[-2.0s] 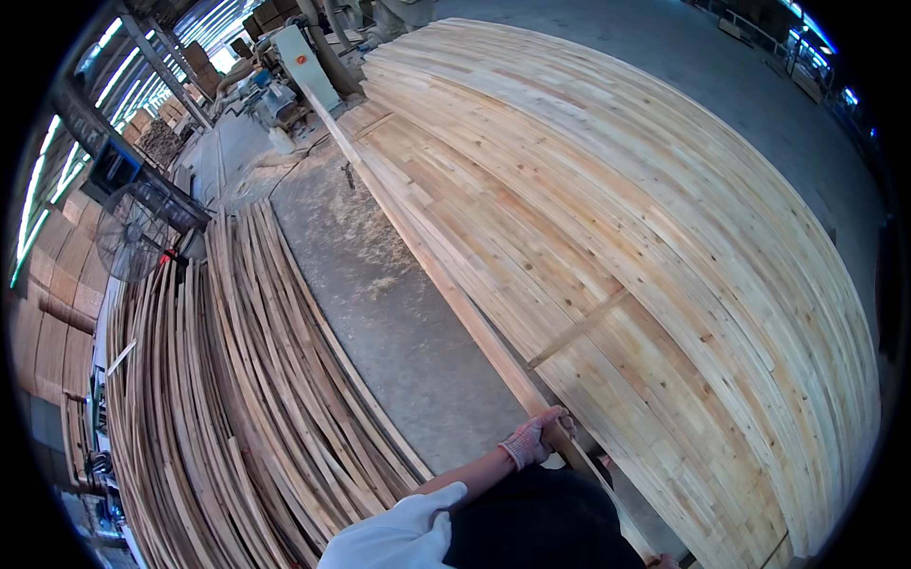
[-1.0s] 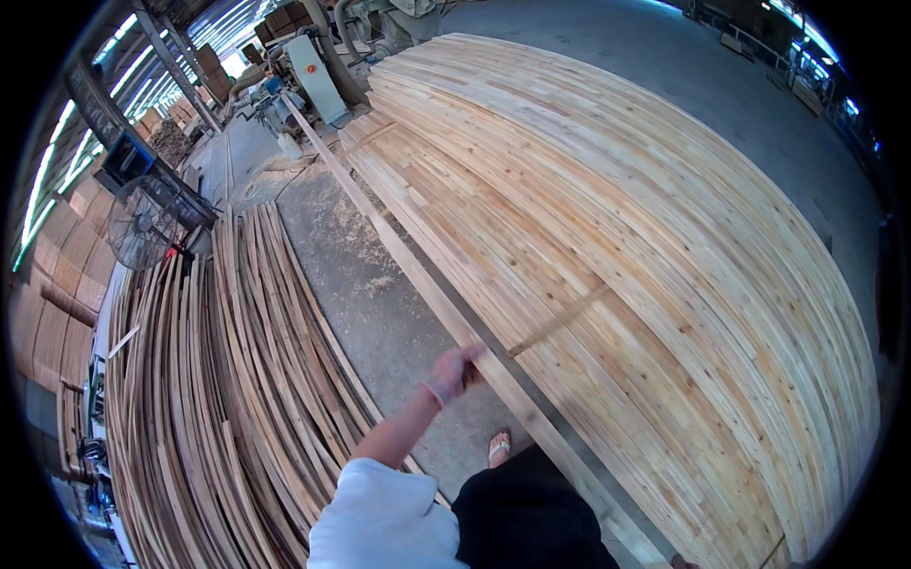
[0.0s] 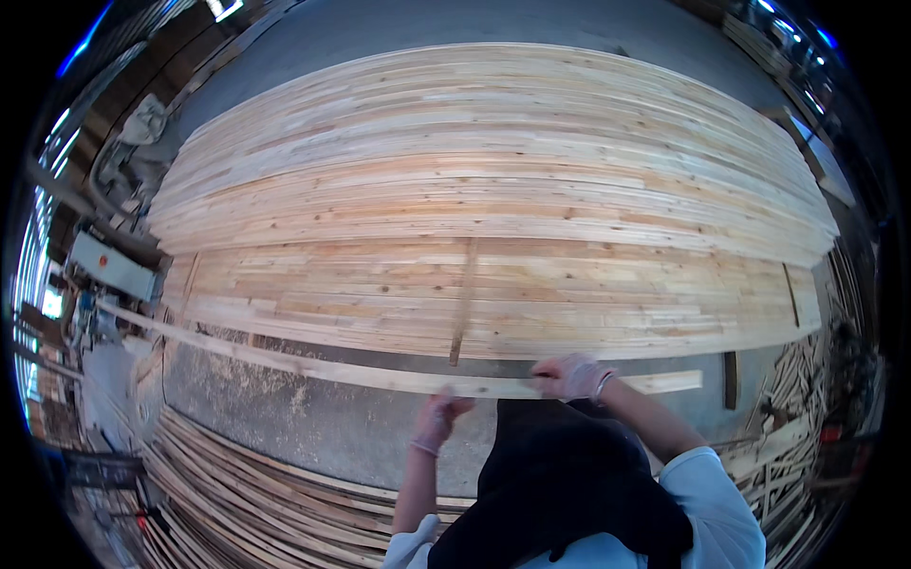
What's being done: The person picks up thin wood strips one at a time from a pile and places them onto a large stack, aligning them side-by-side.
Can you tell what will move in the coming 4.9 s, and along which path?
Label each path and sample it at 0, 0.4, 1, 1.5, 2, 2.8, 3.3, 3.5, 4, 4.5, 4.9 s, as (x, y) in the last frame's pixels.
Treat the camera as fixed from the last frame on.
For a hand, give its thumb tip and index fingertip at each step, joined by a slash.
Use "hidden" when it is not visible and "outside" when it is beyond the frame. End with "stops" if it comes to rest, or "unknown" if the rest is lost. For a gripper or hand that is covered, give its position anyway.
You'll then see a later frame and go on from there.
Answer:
long thin wood strip: (377, 378) (352, 374) (256, 344) (120, 313) (120, 313) (120, 313) (120, 313) hidden hidden hidden hidden
long thin wood strip: hidden hidden hidden (557, 177) (496, 179) (374, 309) (361, 360) (361, 379) (416, 394) (435, 406) (400, 386)
left hand: (446, 387)/(460, 386) (415, 391)/(432, 390) (365, 403)/(380, 394) (454, 362)/(475, 348) (461, 377)/(479, 365) (479, 326)/(499, 324) (463, 370)/(479, 369) (460, 379)/(477, 376) (553, 395)/(565, 390) (534, 403)/(543, 396) (379, 371)/(386, 367)
right hand: (535, 385)/(538, 374) (561, 388)/(566, 385) (566, 307)/(564, 316) (616, 187)/(608, 195) (613, 181)/(613, 189) (668, 374)/(668, 355) (683, 403)/(688, 386) (682, 395)/(686, 379) (626, 401)/(620, 382) (730, 372)/(739, 365) (731, 352)/(730, 359)

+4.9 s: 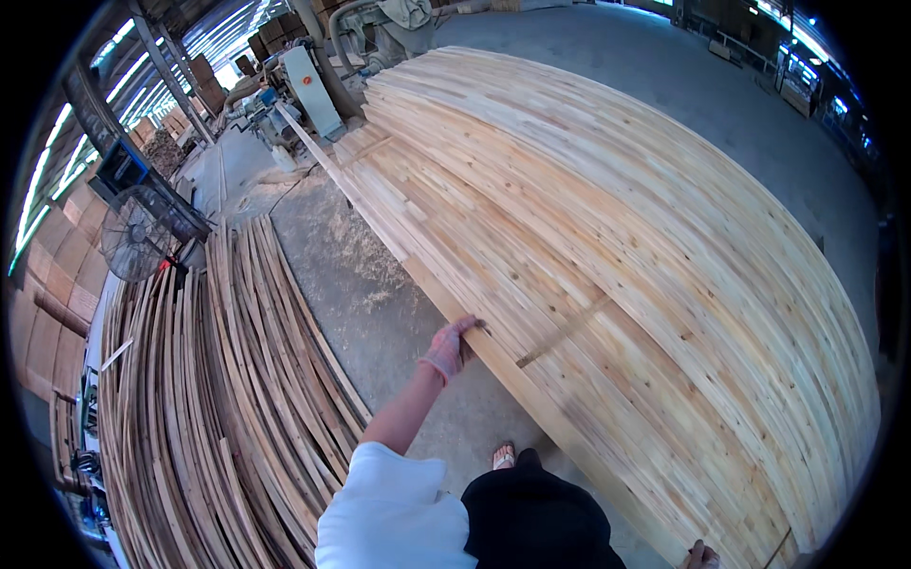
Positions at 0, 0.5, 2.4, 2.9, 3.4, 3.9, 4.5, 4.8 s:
long thin wood strip: (477, 339) (474, 324) (309, 122) (309, 122) (309, 122) (309, 122) (309, 122) hidden
long thin wood strip: hidden hidden hidden (731, 250) (693, 243) (566, 254) (465, 295) (468, 334)
left hand: (471, 317)/(478, 319) (494, 369)/(517, 375) (518, 366)/(534, 373) (523, 374)/(539, 382) (563, 352)/(579, 357) (579, 346)/(600, 362) (524, 377)/(546, 391) (513, 377)/(527, 386)
right hand: (698, 541)/(691, 549) (600, 430)/(603, 448) (728, 369)/(746, 358) (768, 346)/(773, 325) (756, 374)/(757, 371) (647, 482)/(650, 482) outside (634, 558)/(646, 554)

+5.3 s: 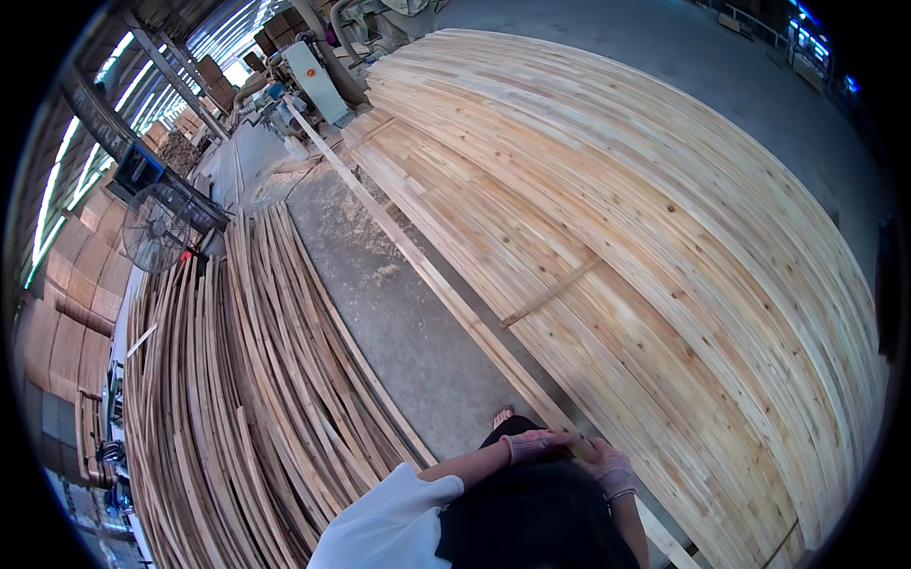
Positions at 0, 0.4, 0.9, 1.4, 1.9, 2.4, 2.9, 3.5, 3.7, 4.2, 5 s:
long thin wood strip: (477, 330) (463, 322) (429, 260) (436, 265) (443, 259) (418, 218) (360, 105) stops
long thin wood strip: hidden hidden hidden hidden hidden hidden (692, 199) (656, 193) (623, 183) (499, 218) (410, 258)
left hand: (563, 424)/(572, 434) (506, 356)/(514, 360) (412, 231)/(423, 231) (517, 398)/(535, 395) (448, 300)/(456, 304) (473, 329)/(485, 339) (492, 346)/(509, 348) (513, 349)/(517, 355) (520, 334)/(528, 340) (557, 310)/(574, 322) (495, 335)/(504, 345)
right hand: (577, 461)/(593, 445) (683, 536)/(688, 541) (675, 462)/(669, 477) (521, 349)/(534, 349) (571, 417)/(582, 430) (590, 362)/(600, 359) (745, 302)/(765, 276) (744, 303)/(754, 291) (730, 322)/(735, 321) (614, 427)/(621, 427) (616, 549)/(628, 550)

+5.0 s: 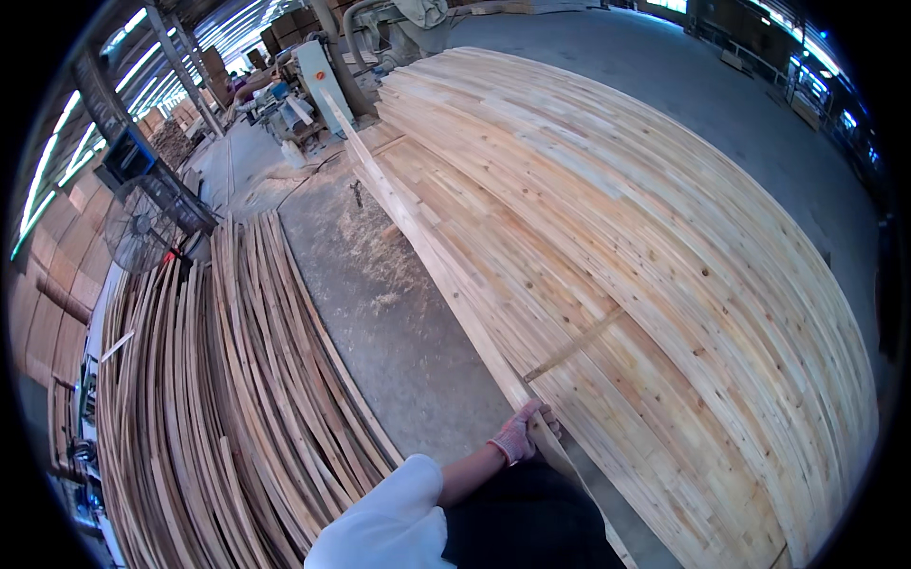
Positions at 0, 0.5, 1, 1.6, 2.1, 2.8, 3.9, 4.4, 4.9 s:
long thin wood strip: (470, 324) (496, 367) (496, 378) (479, 332) (498, 339) (467, 321) (347, 123) stops
long thin wood strip: hidden hidden hidden hidden hidden hidden (723, 294) (699, 277) (615, 303)
left hand: (538, 399)/(546, 410) (555, 447)/(559, 452) (572, 463)/(579, 466) (515, 365)/(522, 369) (520, 382)/(542, 388) (470, 349)/(476, 366) (532, 383)/(551, 393) (527, 400)/(544, 406) (577, 374)/(589, 381)
right hand: outside (618, 539)/(629, 526) (642, 530)/(648, 521) outside (635, 460)/(633, 471) (596, 479)/(600, 479) (763, 354)/(780, 343) (756, 363)/(768, 347) (700, 438)/(700, 432)

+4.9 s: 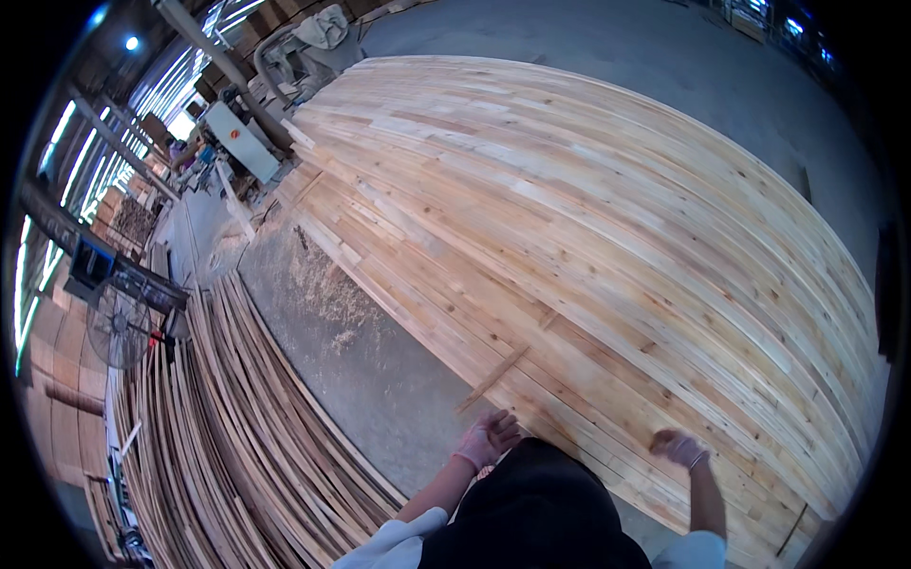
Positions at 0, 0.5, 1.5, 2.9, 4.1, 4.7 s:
long thin wood strip: (520, 326) (393, 350) (363, 424) (348, 424) (355, 409) (319, 322)
left hand: (489, 410)/(507, 412) (478, 424)/(493, 431) (446, 466)/(456, 474) (346, 369)/(357, 367) (397, 411)/(410, 418) (383, 411)/(399, 414)
right hand: (652, 451)/(654, 440) (596, 560)/(606, 551) outside outside/(653, 568) (517, 509)/(529, 510) (614, 435)/(597, 440)

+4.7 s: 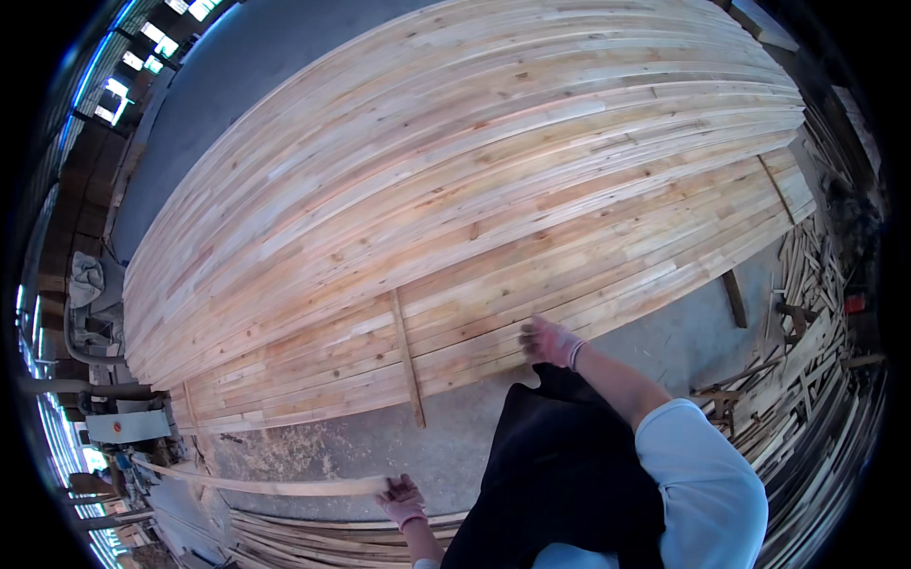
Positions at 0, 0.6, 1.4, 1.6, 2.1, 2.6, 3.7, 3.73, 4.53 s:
long thin wood strip: (256, 486) (192, 409) hidden hidden hidden hidden hidden hidden hidden
long thin wood strip: hidden hidden hidden hidden hidden (453, 286) (394, 382) (398, 390) (339, 462)
bunch of wood strips: hidden (443, 252) (433, 270) (440, 268) (445, 288) (468, 299) (392, 304) stops
left hand: (376, 486)/(388, 475) (415, 373)/(441, 354) (390, 291)/(403, 278) (389, 290)/(405, 277) (409, 286)/(420, 305) (416, 297)/(421, 303) (430, 369)/(443, 359) (432, 374)/(445, 365) (401, 456)/(421, 442)
right hand: (533, 314)/(526, 333) (548, 256)/(538, 275) (476, 256)/(469, 231) (475, 255)/(466, 230) (480, 265)/(473, 234) (492, 293)/(480, 261) (704, 304)/(708, 292) (708, 306)/(712, 294) (551, 422)/(545, 388)

